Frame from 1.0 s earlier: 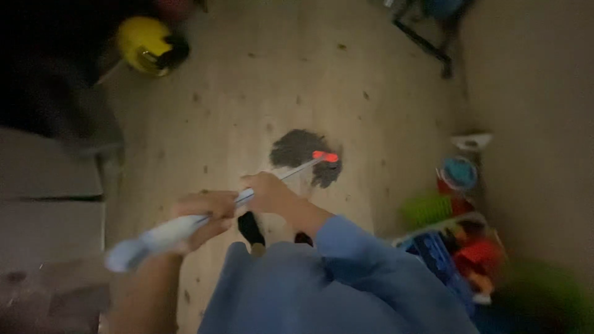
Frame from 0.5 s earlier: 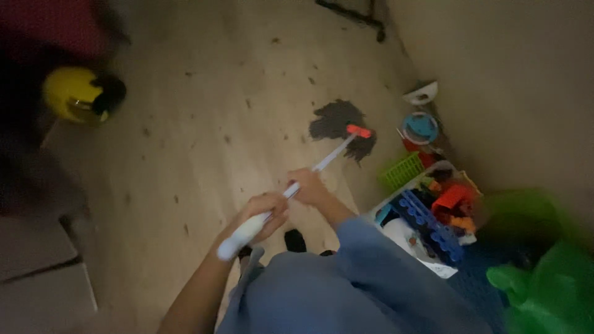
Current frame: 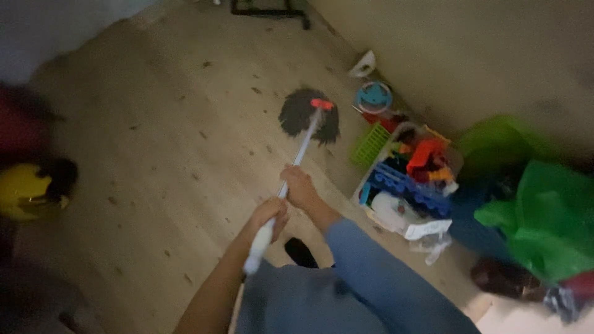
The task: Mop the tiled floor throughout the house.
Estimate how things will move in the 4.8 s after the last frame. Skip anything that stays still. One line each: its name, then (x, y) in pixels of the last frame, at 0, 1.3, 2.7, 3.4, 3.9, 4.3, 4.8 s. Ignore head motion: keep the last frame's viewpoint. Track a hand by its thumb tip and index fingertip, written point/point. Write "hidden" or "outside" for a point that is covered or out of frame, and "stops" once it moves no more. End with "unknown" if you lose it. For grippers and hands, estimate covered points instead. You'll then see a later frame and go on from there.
string mop with white handle and orange clamp: (300, 158) (314, 153) (164, 301) (149, 300) (247, 199) (299, 170) (204, 262)
left hand: (265, 199)/(260, 203) (283, 208)/(286, 206) outside outside (199, 278)/(191, 284) (252, 220)/(255, 223) outside
right hand: (285, 186)/(283, 176) (279, 188)/(284, 182) (152, 331)/(160, 322) (160, 332)/(156, 327) (243, 223)/(238, 218) (286, 185)/(286, 181) (206, 276)/(202, 270)

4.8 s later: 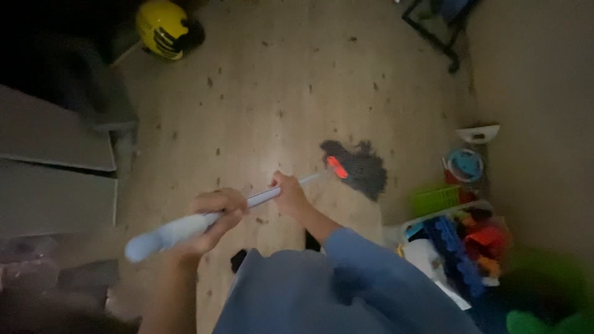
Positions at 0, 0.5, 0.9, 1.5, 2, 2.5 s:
string mop with white handle and orange clamp: (305, 180) (133, 219) (75, 237) (215, 227) (349, 240) (371, 247)
left hand: (242, 212)/(237, 216) (42, 304)/(32, 313) (19, 321)/(14, 326) (99, 306)/(90, 317) (279, 285)/(270, 287) (305, 289)/(308, 287)
right hand: (273, 193)/(274, 186) (108, 245)/(118, 235) (66, 269)/(75, 261) (179, 251)/(176, 239) (302, 238)/(301, 219) (319, 239)/(328, 236)

